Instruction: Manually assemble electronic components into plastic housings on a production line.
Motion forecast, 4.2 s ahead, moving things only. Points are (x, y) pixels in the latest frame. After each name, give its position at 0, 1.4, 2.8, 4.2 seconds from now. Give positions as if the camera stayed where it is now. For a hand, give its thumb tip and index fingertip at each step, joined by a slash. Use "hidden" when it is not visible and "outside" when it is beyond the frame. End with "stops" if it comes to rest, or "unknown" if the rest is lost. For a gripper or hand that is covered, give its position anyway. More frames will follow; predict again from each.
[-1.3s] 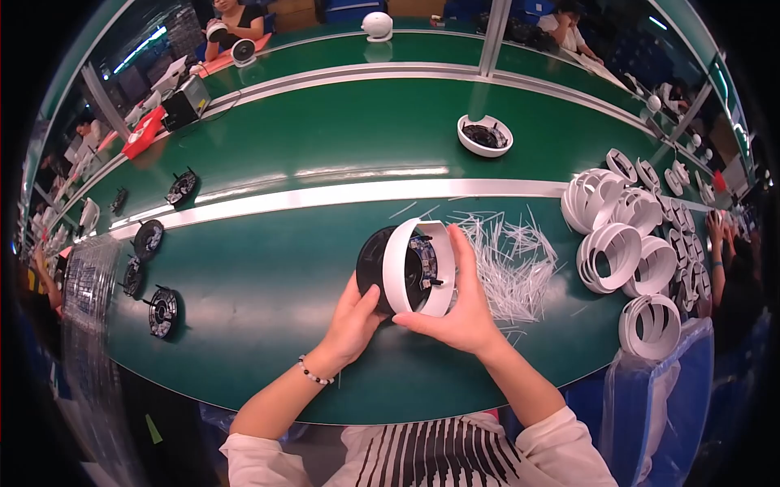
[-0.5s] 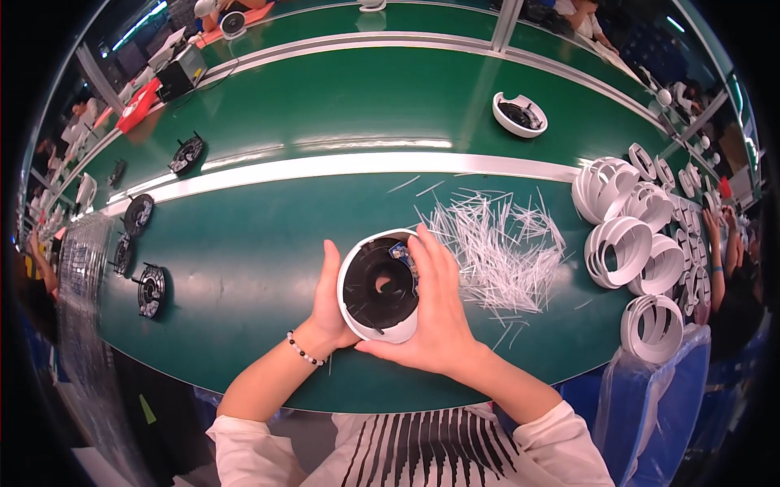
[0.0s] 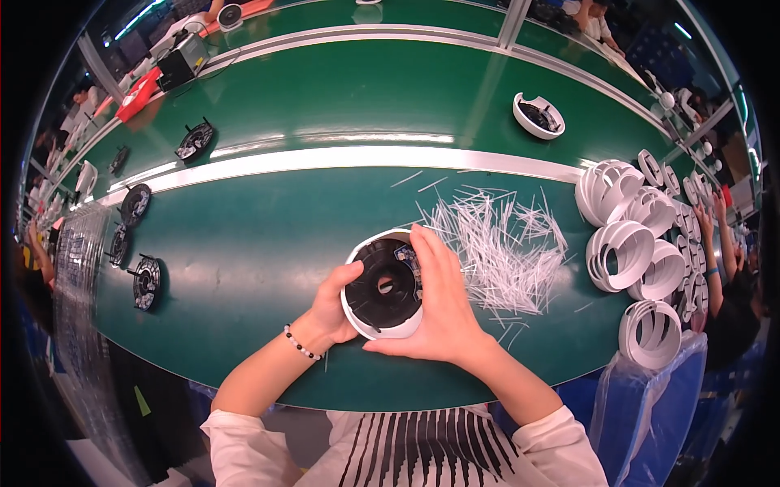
black disc with circuit board: (385, 285) (365, 126) (547, 130) (547, 130)
white plastic housing ring: (384, 286) (365, 128) (547, 130) (547, 130)
black disc with circuit board: (195, 141) (195, 141) (287, 150) (363, 293)
white plastic housing ring: (624, 253) (627, 254) (432, 349) (381, 289)
left hand: (353, 255)/(400, 254) (358, 105)/(373, 113) (272, 156)/(264, 141) (284, 250)/(380, 263)
right hand: (378, 339)/(416, 232) (651, 254)/(658, 237) (474, 323)/(478, 299) (374, 357)/(411, 231)

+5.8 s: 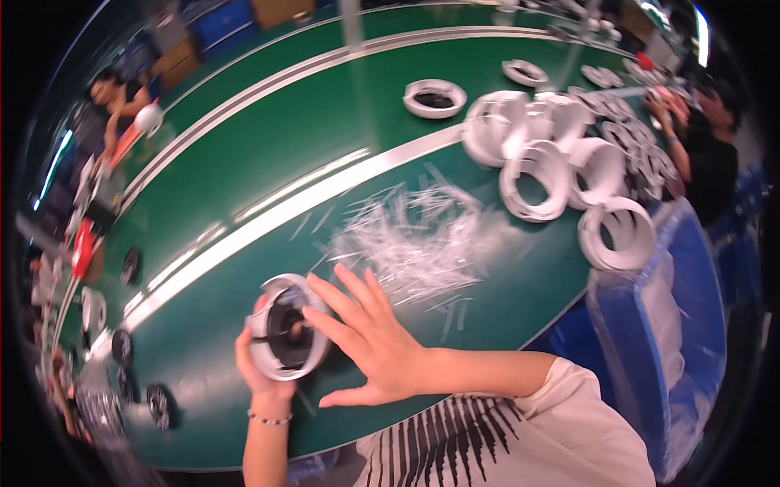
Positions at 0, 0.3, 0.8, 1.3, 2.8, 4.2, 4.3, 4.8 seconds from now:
black disc with circuit board: (290, 328) (283, 218) (313, 140) (429, 78) stops
white plastic housing ring: (289, 328) (284, 218) (313, 140) (429, 78) stops
black disc with circuit board: (130, 265) (130, 265) (130, 265) (130, 265) (265, 246) (341, 286) stops
white plastic housing ring: (536, 180) (536, 180) (537, 183) (545, 183) (420, 360) (332, 290) stops
left hand: (245, 326)/(268, 296) (216, 231)/(232, 216) (260, 149)/(261, 151) (175, 251)/(166, 236) (242, 254)/(237, 241) (295, 274)/(339, 246) (284, 274)/(340, 242) (298, 279)/(349, 256)
right hand: (331, 401)/(309, 306) (535, 213)/(547, 191) (540, 232)/(534, 218) (563, 206)/(564, 206) (434, 394)/(394, 316) (340, 345)/(362, 234) (340, 346)/(363, 232) (345, 340)/(355, 231)

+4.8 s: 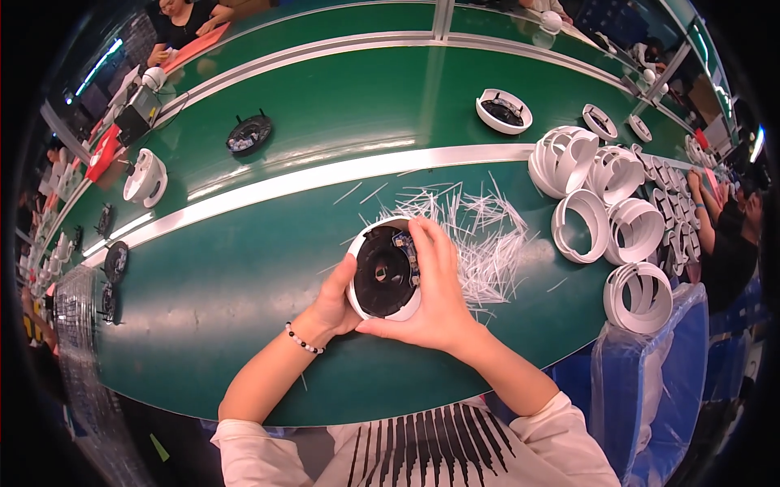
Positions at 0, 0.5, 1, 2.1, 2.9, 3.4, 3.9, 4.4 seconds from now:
black disc with circuit board: (385, 272) (380, 264) (376, 269) (543, 106) stops
white plastic housing ring: (386, 272) (380, 265) (379, 275) (543, 106) stops
black disc with circuit board: (249, 135) (249, 135) (249, 135) (322, 121) (304, 165) (288, 253) (305, 269) (308, 313)
white plastic housing ring: (581, 225) (581, 225) (581, 225) (579, 237) (415, 322) (388, 350) (381, 290) (322, 303)
left hand: (345, 247)/(397, 239) (331, 231)/(387, 214) (328, 224)/(379, 241) (343, 92)/(331, 82) (291, 179)/(284, 160) (291, 264)/(276, 239) (315, 284)/(293, 246) (284, 263)/(337, 256)
right hand: (369, 322)/(418, 217) (362, 319)/(419, 215) (398, 297)/(405, 260) (590, 219)/(596, 204) (461, 313)/(456, 275) (403, 363)/(436, 273) (362, 347)/(429, 233) (322, 361)/(353, 244)

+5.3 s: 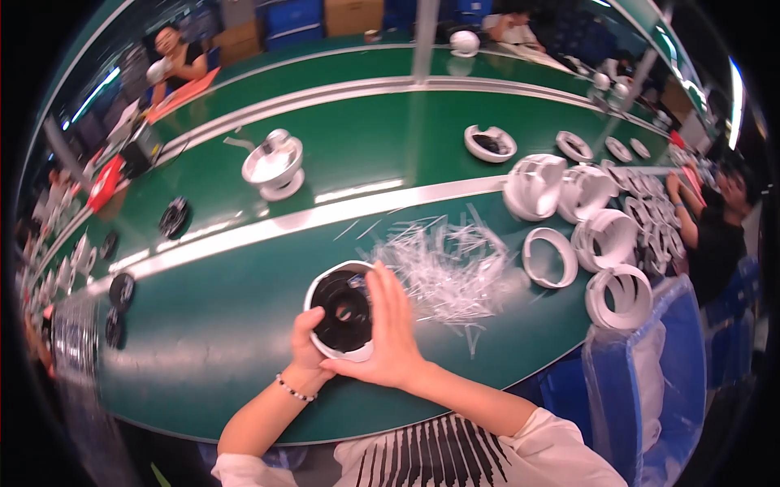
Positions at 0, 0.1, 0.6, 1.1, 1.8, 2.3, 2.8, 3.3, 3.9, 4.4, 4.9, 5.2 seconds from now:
black disc with circuit board: (342, 312) (357, 298) (398, 164) (519, 141) stops
white plastic housing ring: (342, 312) (359, 296) (397, 166) (519, 141) stops
white plastic housing ring: (550, 258) (550, 258) (550, 258) (550, 258) (550, 258) (550, 258) (558, 259) (369, 321) (428, 300) (427, 291) (425, 300) (437, 307)
left hand: (316, 307)/(350, 279) (320, 280)/(357, 263) (357, 153)/(371, 158) (346, 159)/(329, 154) (381, 328)/(339, 275) (297, 296)/(292, 272) (249, 302)/(247, 279) (309, 323)/(325, 294) (221, 196)/(214, 186) (225, 203)/(207, 195) (257, 186)/(249, 175) (302, 164)/(284, 152)
right hand: (330, 360)/(376, 273) (339, 351)/(388, 265) (553, 460)/(531, 473) (551, 427)/(544, 449) (567, 395)/(559, 414) (549, 293)/(554, 273) (532, 285)/(536, 281) (372, 406)/(364, 392) (411, 357)/(419, 341) (409, 356)/(421, 342) (420, 361)/(424, 343) (429, 359)/(431, 343)

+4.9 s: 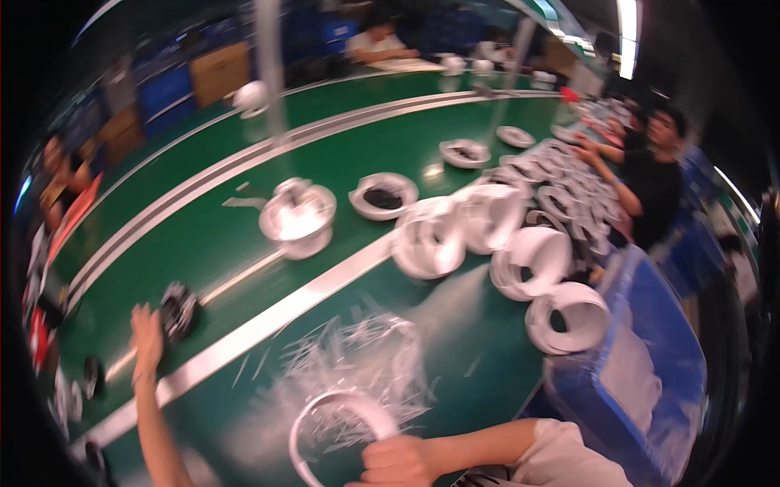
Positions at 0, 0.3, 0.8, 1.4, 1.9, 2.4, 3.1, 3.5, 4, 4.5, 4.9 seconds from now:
black disc with circuit board: (178, 312) (178, 312) (215, 334) (259, 475) (257, 483) outside outside outside (318, 434) (281, 265) (285, 265)
white plastic housing ring: (345, 440) (361, 442) outside outside outside (287, 478) outside outside (309, 425) (283, 263) (285, 265)
white plastic housing ring: hidden hidden hidden hidden hidden hidden hidden hidden (473, 255) (461, 233) (502, 229)
left hand: (161, 313)/(151, 302) (189, 285)/(171, 272) (199, 316)/(195, 301) (226, 427)/(243, 421) (251, 454)/(239, 433) (239, 443)/(281, 422) (241, 440)/(284, 417) (236, 461)/(285, 427) (224, 366)/(255, 349) (250, 238)/(260, 235) (213, 240)/(205, 230)
right hand: outside/(362, 481) outside/(369, 480) outside outside outside/(283, 464) outside/(293, 407) outside/(283, 422) outside/(276, 427) (337, 424)/(340, 348) (449, 268)/(457, 257) (483, 273)/(481, 263)

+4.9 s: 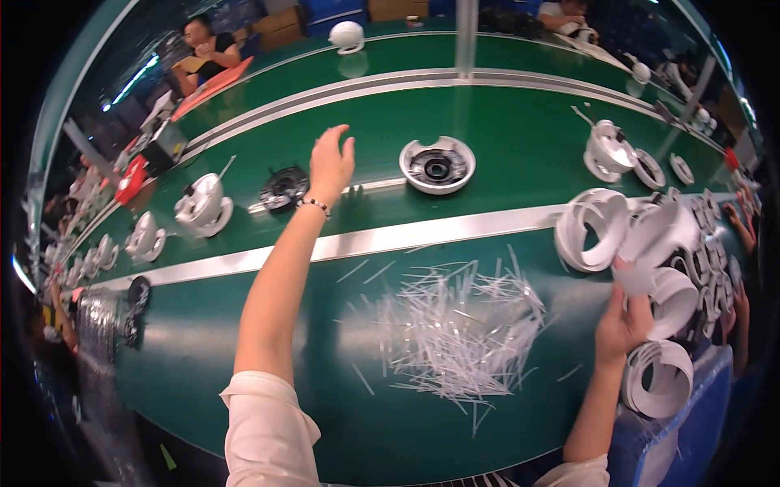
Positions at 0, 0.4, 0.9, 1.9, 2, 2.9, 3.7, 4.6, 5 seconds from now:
black disc with circuit board: (284, 189) (297, 186) (306, 301) (292, 380) (293, 384) (279, 394) (395, 234) (439, 171) (439, 171)
white plastic housing ring: (652, 243) (540, 336) (368, 441) (287, 396) (282, 402) (267, 403) (399, 234) (439, 171) (439, 171)
left hand: (346, 139)/(340, 128) (284, 181)/(265, 163) (292, 302)/(281, 283) (256, 378)/(313, 351) (246, 349)/(317, 348) (252, 397)/(300, 336) (364, 198)/(385, 197) (196, 277)/(190, 264) (149, 303)/(125, 290)
right hand: (613, 281)/(615, 269) (500, 413)/(500, 401) (352, 477)/(360, 472) (304, 432)/(349, 327) (304, 438)/(338, 332) (288, 429)/(309, 350) (541, 285)/(579, 247) (629, 257)/(636, 245) (627, 342)/(635, 334)

